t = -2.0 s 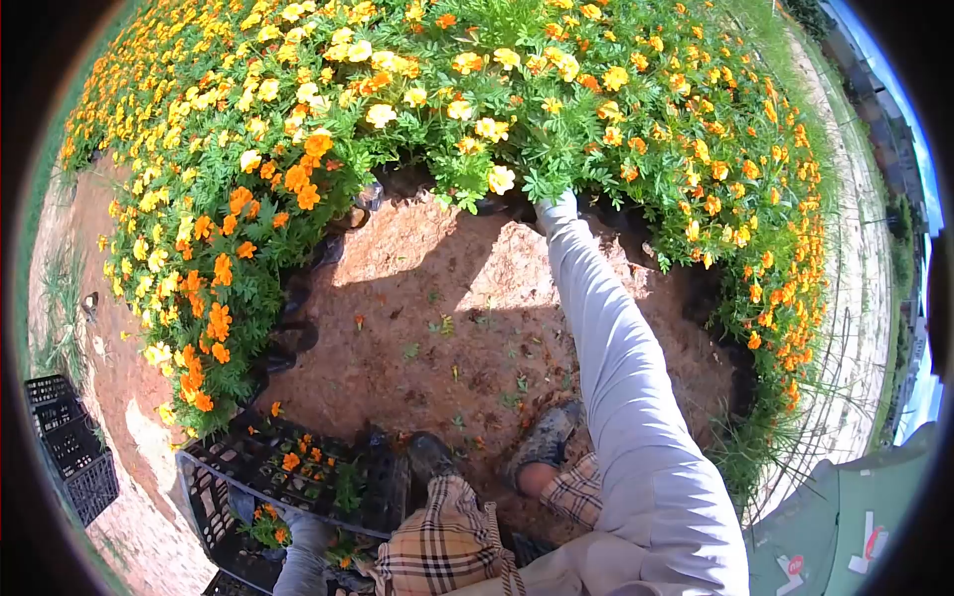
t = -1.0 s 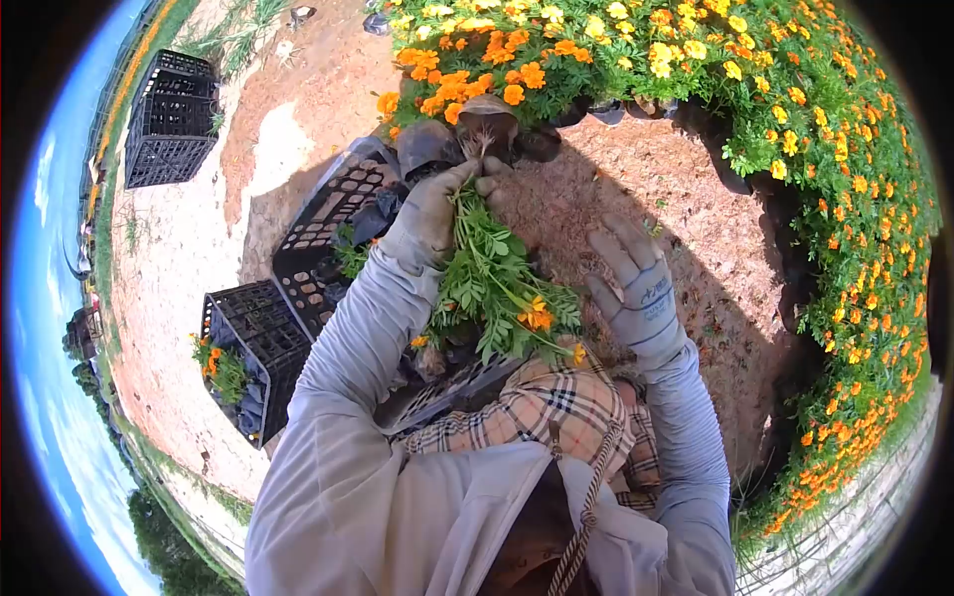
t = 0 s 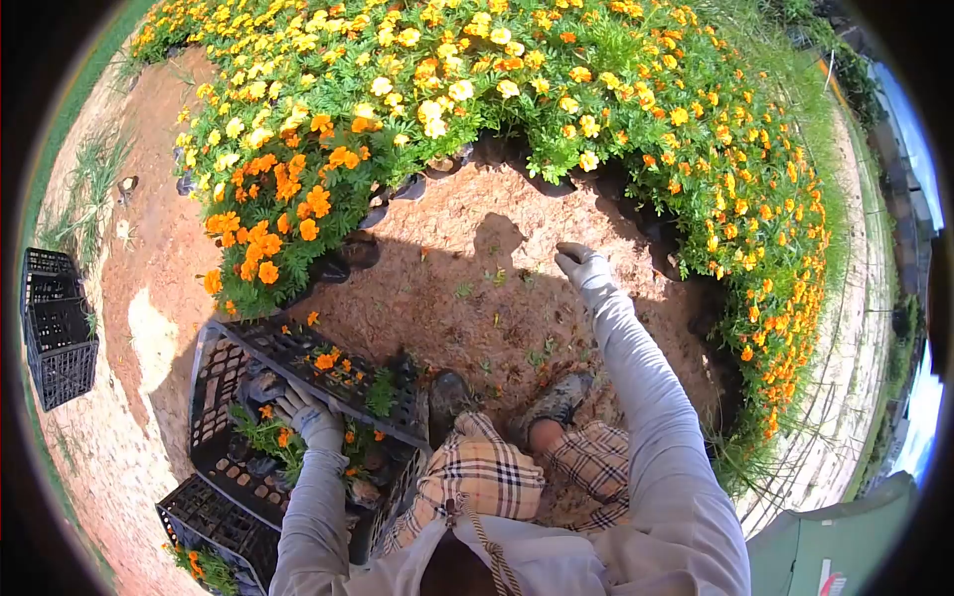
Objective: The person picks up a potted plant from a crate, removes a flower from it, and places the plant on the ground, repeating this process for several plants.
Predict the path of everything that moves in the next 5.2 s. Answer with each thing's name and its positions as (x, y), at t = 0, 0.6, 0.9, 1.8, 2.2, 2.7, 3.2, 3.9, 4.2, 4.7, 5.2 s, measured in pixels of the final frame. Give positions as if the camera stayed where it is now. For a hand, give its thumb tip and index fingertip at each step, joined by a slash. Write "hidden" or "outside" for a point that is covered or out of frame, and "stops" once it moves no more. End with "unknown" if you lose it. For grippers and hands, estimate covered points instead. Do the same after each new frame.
orange marigolds in black bag pots: (563, 134) (561, 113) (578, 116) (248, 363) (222, 419) (307, 466) (303, 449) stops
orange marigolds in black bag pots: hidden hidden hidden hidden hidden hidden (676, 179) (652, 161) (649, 147) (623, 232) (454, 284)
left hand: (330, 399)/(289, 381) (344, 398)/(312, 385) (345, 396)/(316, 380) (297, 429)/(255, 401) (256, 485)/(230, 471) (346, 504)/(340, 499) (379, 511)/(340, 502) (374, 474)/(349, 468) (366, 477)/(348, 473) (501, 331)/(488, 270) (490, 349)/(474, 336)
right hand: (556, 258)/(559, 246) (534, 138)/(541, 127) (543, 139)/(551, 127) (267, 464)/(259, 415) (246, 511)/(233, 490) (482, 411)/(476, 389) (622, 310)/(622, 306) (634, 183)/(647, 181) (639, 172)/(643, 170) (591, 255)/(576, 242) (538, 339)/(559, 316)

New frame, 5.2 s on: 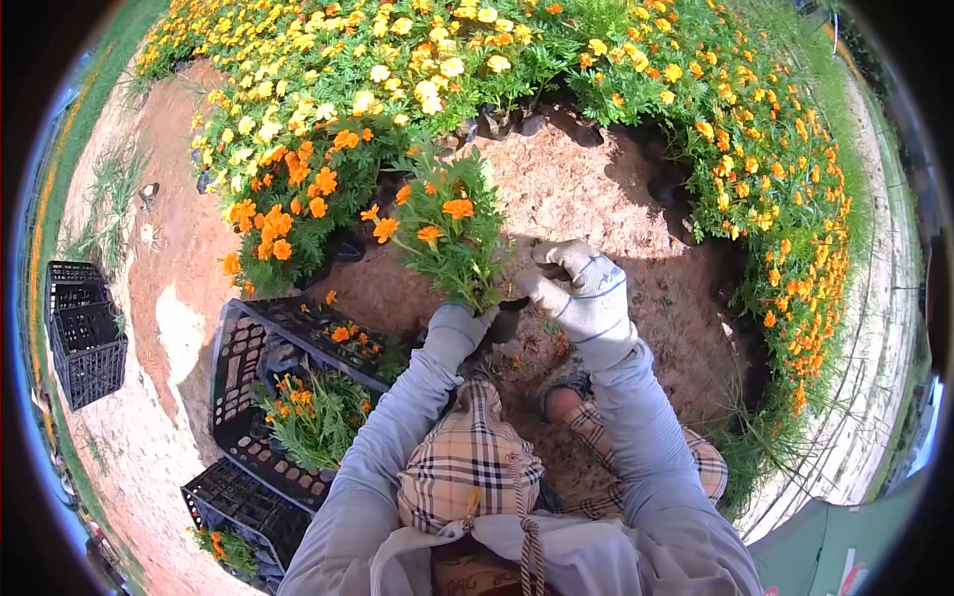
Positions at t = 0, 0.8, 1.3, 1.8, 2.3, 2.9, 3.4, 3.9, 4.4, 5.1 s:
orange marigolds in black bag pots: (455, 246) (480, 242) (411, 226) (305, 425) stops
bushy orange marigolds in black bag pots: (280, 235) (280, 235) (280, 235) (280, 235) (280, 235) (325, 204) (330, 267) (493, 246) (526, 286) (493, 252)
left hand: (496, 311)/(482, 300) (493, 315)/(485, 296) (433, 306)/(426, 291) (237, 417)/(233, 399) (258, 344)/(257, 337) (359, 219)/(345, 225) (389, 235)/(376, 236) (467, 243)/(451, 225) (485, 251)/(478, 239) (483, 281)/(471, 261)
right hand: (526, 283)/(549, 262) (532, 264)/(527, 229) (618, 236)/(623, 212) (592, 261)/(587, 251) (595, 283)/(589, 275) (593, 283)/(587, 276) (557, 273)/(552, 269) (541, 252)/(541, 228) (531, 261)/(523, 219) (538, 266)/(543, 242)

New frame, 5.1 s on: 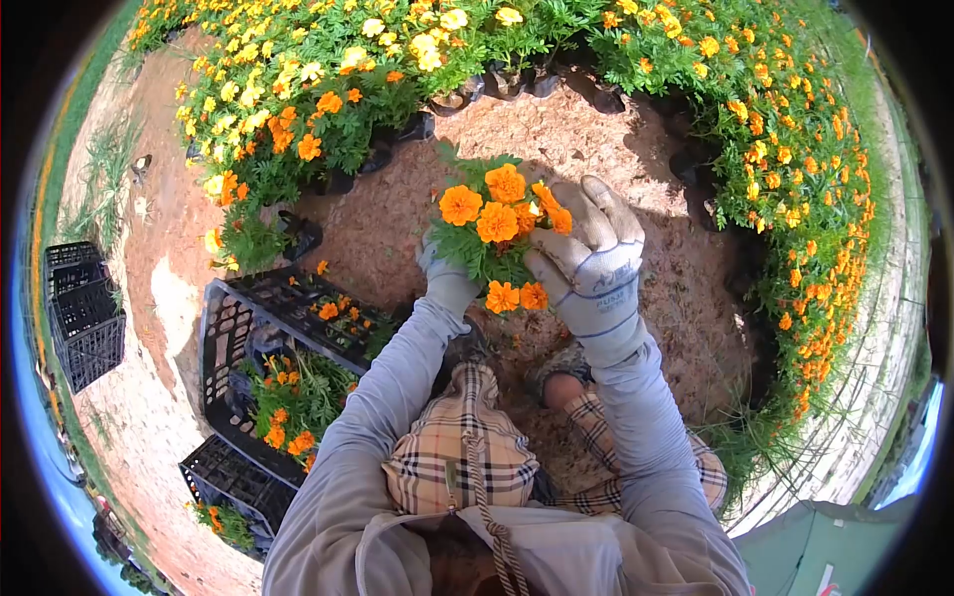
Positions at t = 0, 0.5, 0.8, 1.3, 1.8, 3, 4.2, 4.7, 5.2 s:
bushy orange marigolds in black bag pots: (492, 231) (349, 222) (262, 320) (292, 382) (310, 402) (310, 402) (310, 402) (310, 402) hidden
leafy marigolds in black bag pots: (253, 238) (253, 238) (253, 238) (253, 238) (253, 238) (254, 206) (294, 364) (304, 372) hidden
orange marigolds in black bag pots: hidden hidden hidden hidden hidden hidden (285, 169) (285, 169) (334, 145)
left hand: (482, 258)/(470, 236) (386, 263)/(386, 232) (229, 367)/(227, 345) (288, 420)/(268, 410) (252, 311)/(255, 303) (302, 199)/(310, 195) (267, 352)/(261, 317) (301, 274)/(304, 262) (372, 162)/(312, 168)
right hand: (542, 258)/(550, 231) (643, 223)/(633, 203) (614, 260)/(609, 244) (609, 281)/(605, 266) (599, 288)/(596, 274) (579, 264)/(578, 250) (715, 387)/(713, 363) (677, 363)/(675, 351) (667, 322)/(670, 318)

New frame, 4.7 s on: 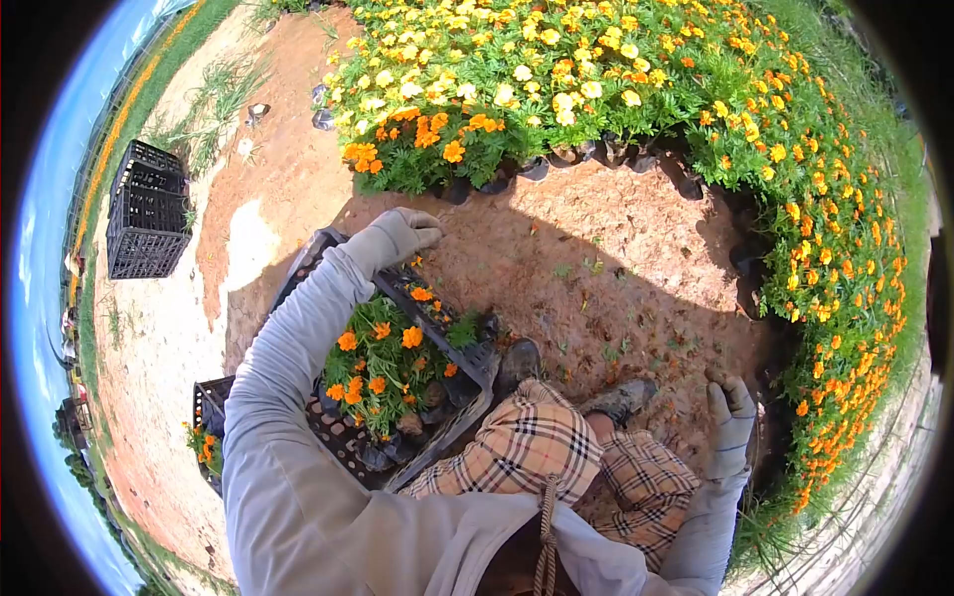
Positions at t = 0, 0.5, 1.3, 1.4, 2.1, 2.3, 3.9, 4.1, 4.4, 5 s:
orange marigolds in black bag pots: (414, 164) (460, 160) (582, 201) (601, 220) (606, 264) (604, 261) (348, 350) (384, 347) (399, 354) (399, 354)
left hand: (433, 245)/(433, 239) (492, 185)/(439, 172) (531, 210)/(526, 191) (541, 228)/(541, 208) (547, 271)/(548, 247) (545, 271)/(543, 248) (366, 401)/(380, 388) (433, 388)/(433, 387) (421, 406)/(416, 398) (509, 217)/(500, 211)
right hand: (712, 389)/(712, 379) (708, 361)/(711, 359) (593, 249)/(593, 232) (589, 226)/(597, 204) (717, 270)/(722, 267) (711, 280)/(727, 267) (739, 370)/(738, 359) (731, 370)/(731, 363) (729, 372)/(729, 372) (725, 360)/(729, 358)

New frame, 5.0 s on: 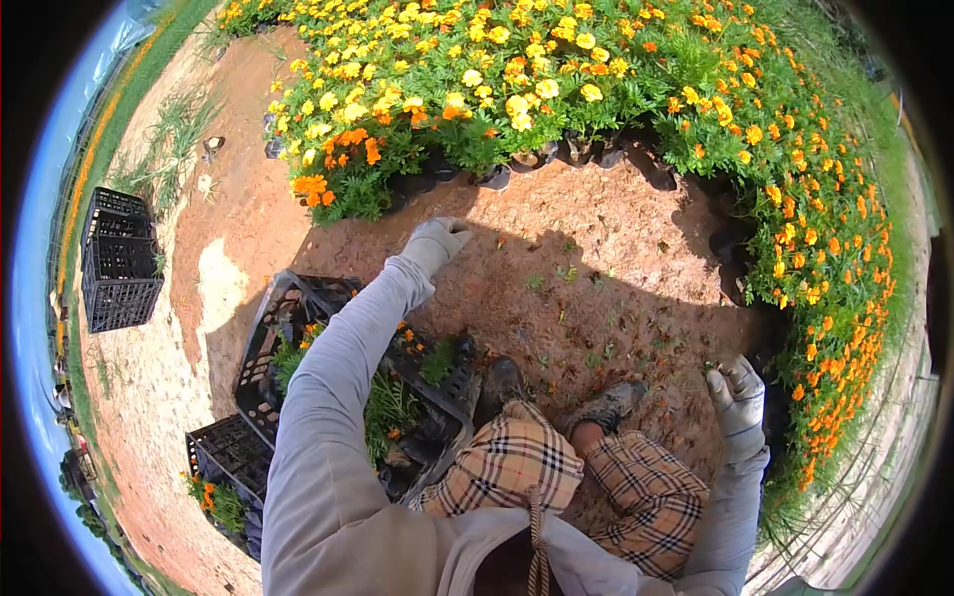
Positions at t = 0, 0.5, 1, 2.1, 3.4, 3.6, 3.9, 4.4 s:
orange marigolds in black bag pots: (462, 142) (499, 124) (561, 131) (720, 379) (345, 430) (388, 460) stops
orange marigolds in black bag pots: hidden hidden hidden hidden hidden hidden (427, 143) (518, 110)
left hand: (468, 238)/(460, 231) (499, 161)/(484, 152) (541, 159)/(518, 145) (665, 371)/(672, 352) (377, 455)/(340, 435) (363, 445)/(343, 434) (494, 243)/(485, 228) (555, 137)/(533, 123)
right hand: (711, 375)/(716, 372) (719, 334)/(723, 334) (714, 328)/(716, 331) (756, 373)/(768, 366) (702, 373)/(709, 361) (709, 382)/(721, 356) (707, 415)/(721, 381) (731, 372)/(735, 337)

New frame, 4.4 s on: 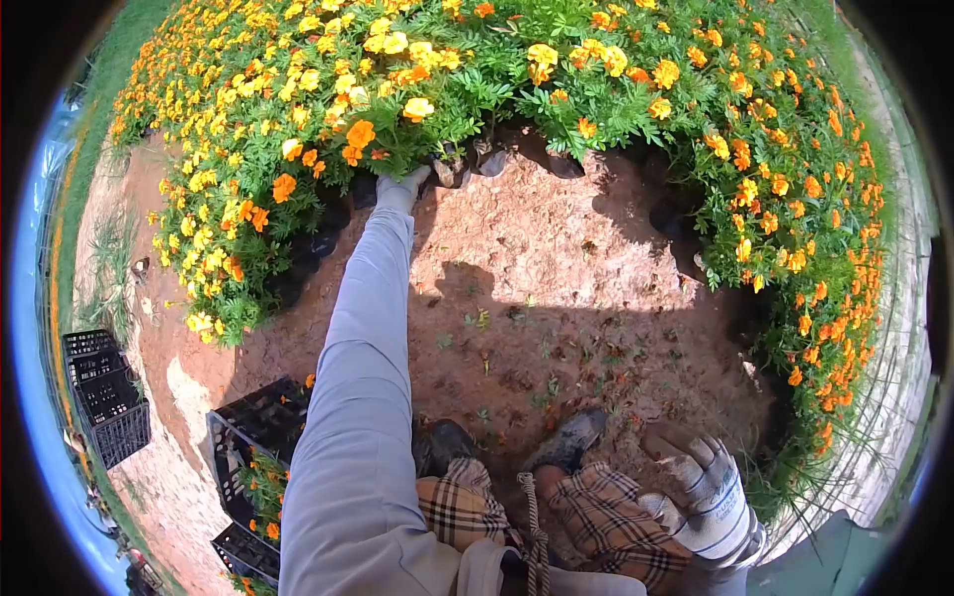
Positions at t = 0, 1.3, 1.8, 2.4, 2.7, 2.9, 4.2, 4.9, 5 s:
orange marigolds in black bag pots: (373, 149) (167, 454) (299, 499) (322, 498) (322, 498) (322, 498) (322, 498) hidden hidden
orange marigolds in black bag pots: hidden hidden (254, 289) (254, 289) (254, 289) (267, 263) (261, 433) (317, 464) (293, 487)
left hand: (421, 164)/(397, 155) (207, 483)/(211, 470) (330, 521)/(293, 483) (282, 366)/(279, 359) (290, 291)/(268, 293) (292, 269)/(277, 268) (243, 486)/(253, 466) (307, 511)/(303, 498) (274, 528)/(269, 515)
right hand: (645, 500)/(654, 448) (593, 515)/(596, 476) (582, 468)/(585, 429) (580, 477)/(582, 439) (607, 446)/(609, 411) (614, 437)/(616, 403) (425, 575)/(429, 541) (463, 516)/(472, 495) (480, 511)/(486, 491)

